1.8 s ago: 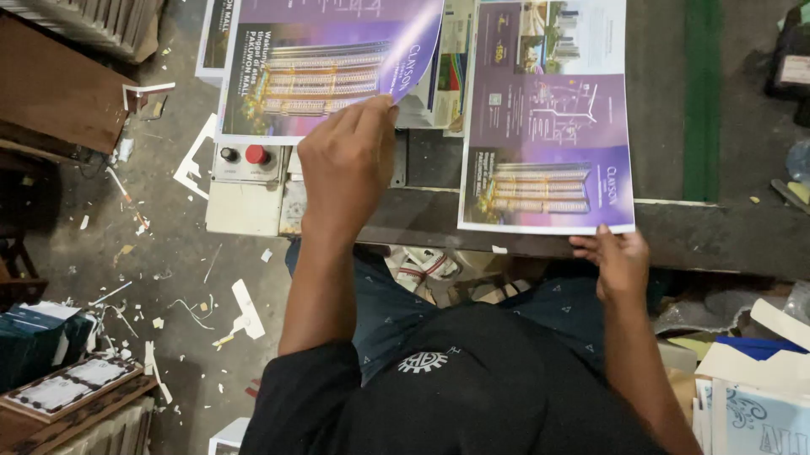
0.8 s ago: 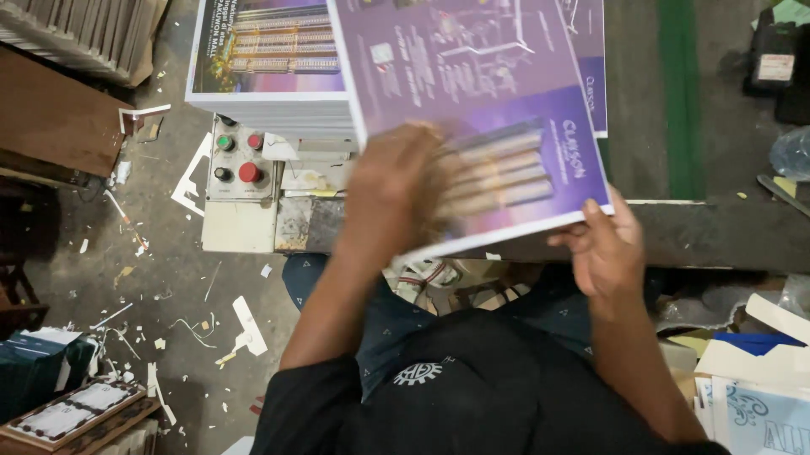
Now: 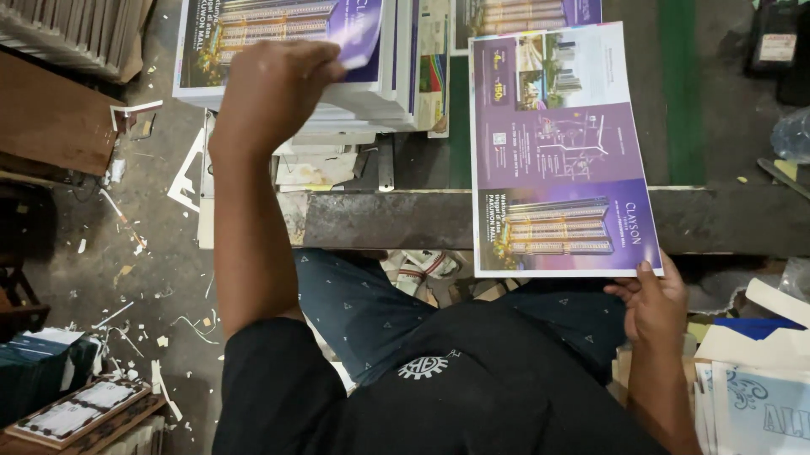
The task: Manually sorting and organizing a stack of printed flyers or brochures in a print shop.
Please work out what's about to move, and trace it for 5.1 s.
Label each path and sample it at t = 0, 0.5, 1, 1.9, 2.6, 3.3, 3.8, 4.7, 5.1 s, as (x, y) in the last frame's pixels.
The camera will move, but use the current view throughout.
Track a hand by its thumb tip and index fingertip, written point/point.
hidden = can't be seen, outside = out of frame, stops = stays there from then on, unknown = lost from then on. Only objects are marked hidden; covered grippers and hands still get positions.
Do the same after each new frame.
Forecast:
purple printed brochure sheet: (559, 149) (527, 132) (515, 88) (515, 88) (515, 88) hidden hidden hidden hidden
purple printed brochure sheet: (278, 25) (309, 53) (311, 62) (551, 110) (549, 149) (527, 97) (533, 10) stops
purple printed brochure sheet: hidden (191, 51) (191, 51) (191, 51) (282, 30) (305, 57) (421, 63) (574, 150) (552, 150)
purple printed brochure sheet: hidden hidden hidden hidden hidden (184, 47) (184, 47) (292, 16) (308, 32)
left hand: (337, 68)/(331, 58) (371, 110)/(362, 103) (396, 138)/(388, 132) (360, 103)/(335, 61) (326, 59)/(324, 71) (386, 138)/(375, 132) (527, 226)/(527, 188) (363, 88)/(343, 76) (353, 87)/(351, 83)
right hand: (643, 261)/(640, 242) (600, 238)/(598, 222) (601, 219)/(611, 201) (629, 240)/(621, 229) (612, 264)/(604, 257) (604, 216)/(613, 203) (544, 188)/(517, 186) (649, 261)/(642, 251) (618, 261)/(613, 253)

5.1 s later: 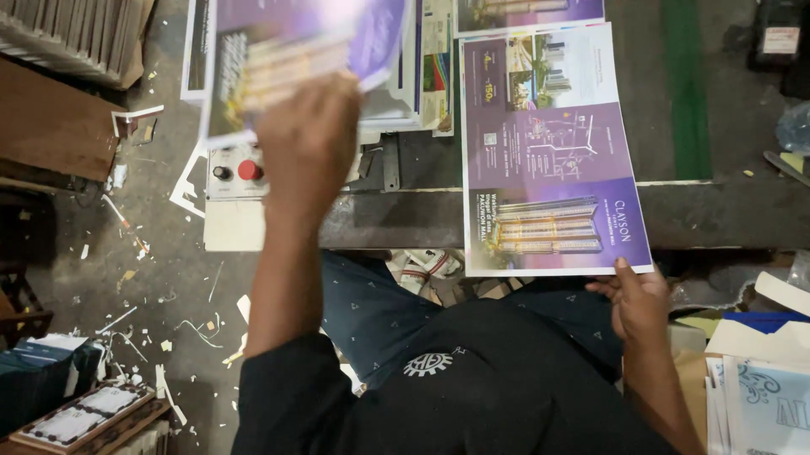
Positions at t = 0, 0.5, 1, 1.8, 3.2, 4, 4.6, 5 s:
purple printed brochure sheet: (551, 149) (532, 112) (568, 72) (568, 72) hidden hidden hidden hidden
purple printed brochure sheet: (304, 38) (318, 67) (416, 79) (562, 129) (529, 24) stops
purple printed brochure sheet: hidden (200, 61) (200, 61) (200, 61) (325, 68) (500, 91) (566, 154) (542, 149)
purple printed brochure sheet: hidden hidden hidden hidden (201, 59) (201, 59) (289, 37) (324, 63)
left hand: (350, 90)/(348, 87) (391, 137)/(384, 125) (517, 201)/(509, 186) (369, 116)/(342, 77) (397, 150)/(388, 144) (399, 136)/(395, 115) (345, 86)/(338, 64) (369, 118)/(367, 112)
right hand: (621, 259)/(615, 252) (604, 211)/(600, 203) (542, 223)/(528, 200) (641, 251)/(633, 242) (613, 227)/(628, 213) (612, 213)/(603, 199) (646, 265)/(640, 252) (613, 263)/(610, 251)

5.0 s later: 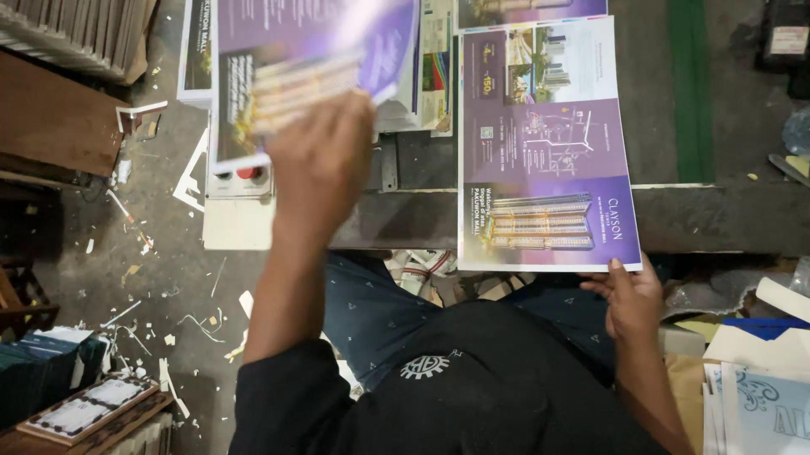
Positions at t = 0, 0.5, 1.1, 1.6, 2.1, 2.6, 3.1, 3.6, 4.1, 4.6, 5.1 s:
purple printed brochure sheet: (543, 143) (534, 105) (531, 12) (531, 12) (531, 12) (531, 12) hidden hidden hidden hidden hidden
purple printed brochure sheet: (314, 51) (308, 68) (424, 88) (530, 111) (570, 154) (536, 143) outside stops
purple printed brochure sheet: (195, 48) (195, 48) (195, 48) (195, 48) (280, 17) (307, 50) (283, 35) (378, 66) (486, 88) (569, 141) (537, 143)
purple printed brochure sheet: hidden hidden hidden hidden hidden hidden (168, 47) (168, 47) (168, 47) (285, 47) (311, 60)
left hand: (365, 109)/(363, 103) (399, 139)/(394, 129) (526, 233)/(534, 203) (371, 95)/(348, 52) (318, 41)/(326, 35) (392, 121)/(377, 120) (354, 88)/(350, 90) (517, 197)/(510, 175) (408, 172)/(396, 151) (346, 139)/(342, 118) (353, 139)/(349, 120)
right hand: (614, 259)/(611, 248) (606, 207)/(603, 195) (560, 206)/(528, 195) (630, 235)/(627, 221) (647, 264)/(640, 253) (608, 250)/(604, 240) (625, 211)/(641, 198) (550, 188)/(520, 198) (621, 209)/(616, 196) (659, 253)/(661, 235) (613, 249)/(613, 236)

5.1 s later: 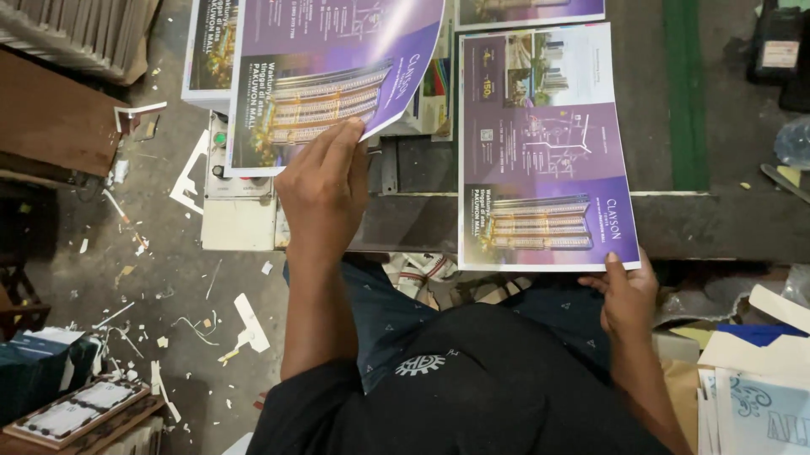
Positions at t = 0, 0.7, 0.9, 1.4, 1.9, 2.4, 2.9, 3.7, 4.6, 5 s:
purple printed brochure sheet: (542, 145) (543, 2) (543, 2) (543, 2) (543, 2) (543, 2) hidden hidden hidden hidden
purple printed brochure sheet: (335, 57) (335, 57) (402, 64) (507, 77) (580, 143) (551, 147) (539, 102) (540, 7) stops
purple printed brochure sheet: (210, 44) (210, 44) (210, 44) (210, 44) (210, 44) (329, 31) (338, 54) (448, 83) (569, 152) (549, 144)
purple printed brochure sheet: hidden hidden hidden hidden hidden (230, 38) (230, 38) (230, 38) (291, 17) (341, 50)
left hand: (360, 141)/(358, 122) (372, 150)/(368, 135) (478, 173)/(473, 151) (402, 127)/(389, 103) (365, 109)/(343, 82) (368, 103)/(363, 110) (396, 132)/(391, 125) (532, 225)/(520, 185) (329, 67)/(333, 52) (378, 139)/(373, 130)
right hand: (611, 253)/(610, 240) (608, 222)/(626, 202) (546, 207)/(545, 180) (598, 209)/(589, 195) (632, 255)/(626, 244) (592, 260)/(585, 255) (578, 204)/(570, 200) (555, 193)/(540, 172) (635, 263)/(630, 252) (613, 260)/(608, 249)

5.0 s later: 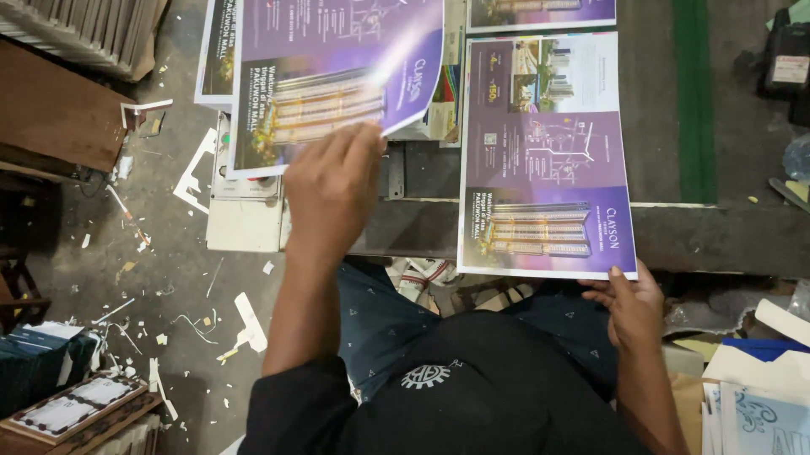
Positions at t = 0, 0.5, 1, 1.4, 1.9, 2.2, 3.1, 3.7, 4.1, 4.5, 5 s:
purple printed brochure sheet: (544, 152) (605, 42) (605, 42) (605, 42) (605, 42) (605, 42) hidden hidden hidden hidden hidden
purple printed brochure sheet: (338, 53) (329, 57) (451, 87) (521, 112) (583, 161) (583, 157) outside stops
purple printed brochure sheet: (216, 44) (216, 44) (216, 44) (216, 44) (304, 28) (298, 20) (344, 77) (461, 103) (553, 148) (567, 173) (550, 150)
purple printed brochure sheet: hidden hidden hidden hidden hidden hidden outside outside outside (271, 14) (288, 34)
left hand: (377, 140)/(372, 132) (381, 154)/(375, 141) (530, 234)/(528, 206) (380, 127)/(366, 95) (367, 103)/(354, 94) (331, 52)/(330, 56) (418, 164)/(412, 159) (442, 190)/(443, 170) (368, 117)/(336, 72) (344, 100)/(335, 70) (320, 48)/(319, 56)
right hand: (613, 267)/(608, 255) (613, 219)/(619, 203) (552, 228)/(532, 225) (608, 233)/(600, 218) (635, 268)/(625, 259) (621, 270)/(612, 263) (602, 232)/(612, 217) (590, 209)/(576, 196) (641, 249)/(631, 241) (640, 271)/(637, 262) (602, 258)/(598, 250)

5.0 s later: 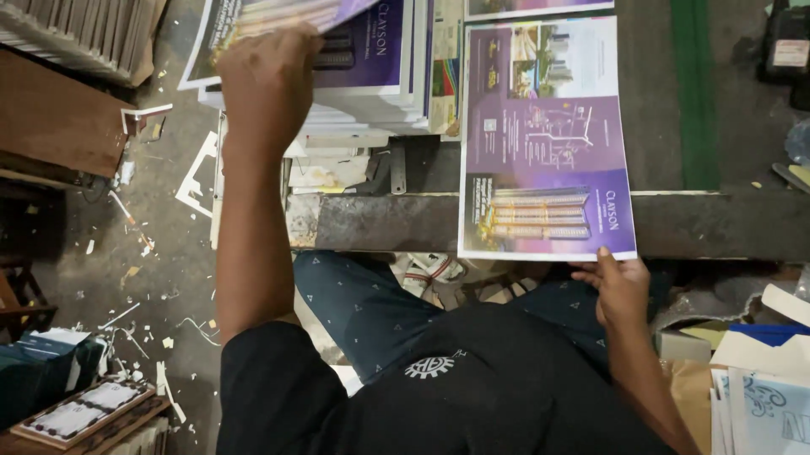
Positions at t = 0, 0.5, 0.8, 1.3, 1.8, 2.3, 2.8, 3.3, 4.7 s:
purple printed brochure sheet: (544, 136) (541, 75) (541, 75) (541, 75) (541, 75) (541, 75) hidden hidden hidden
purple printed brochure sheet: (278, 19) (287, 16) (341, 22) (489, 58) (580, 131) (552, 137) (538, 108) (572, 54) (572, 54)
purple printed brochure sheet: hidden (370, 67) (370, 67) (370, 67) (302, 11) (314, 30) (311, 39) (410, 55) (551, 150)
purple printed brochure sheet: hidden hidden hidden hidden hidden hidden (390, 103) (390, 103) (290, 24)
left hand: (314, 43)/(313, 50) (322, 86)/(319, 80) (373, 106)/(362, 104) (437, 178)/(436, 147) (362, 117)/(345, 96) (376, 118)/(363, 119) (357, 99)/(352, 90) (499, 201)/(498, 173) (310, 101)/(303, 85)
right hand: (602, 248)/(597, 241) (608, 209)/(602, 200) (569, 215)/(571, 194) (562, 195)/(551, 184) (635, 252)/(629, 242) (600, 257)/(595, 247) (586, 207)/(580, 202) (548, 208)/(546, 184) (616, 259)/(612, 252)

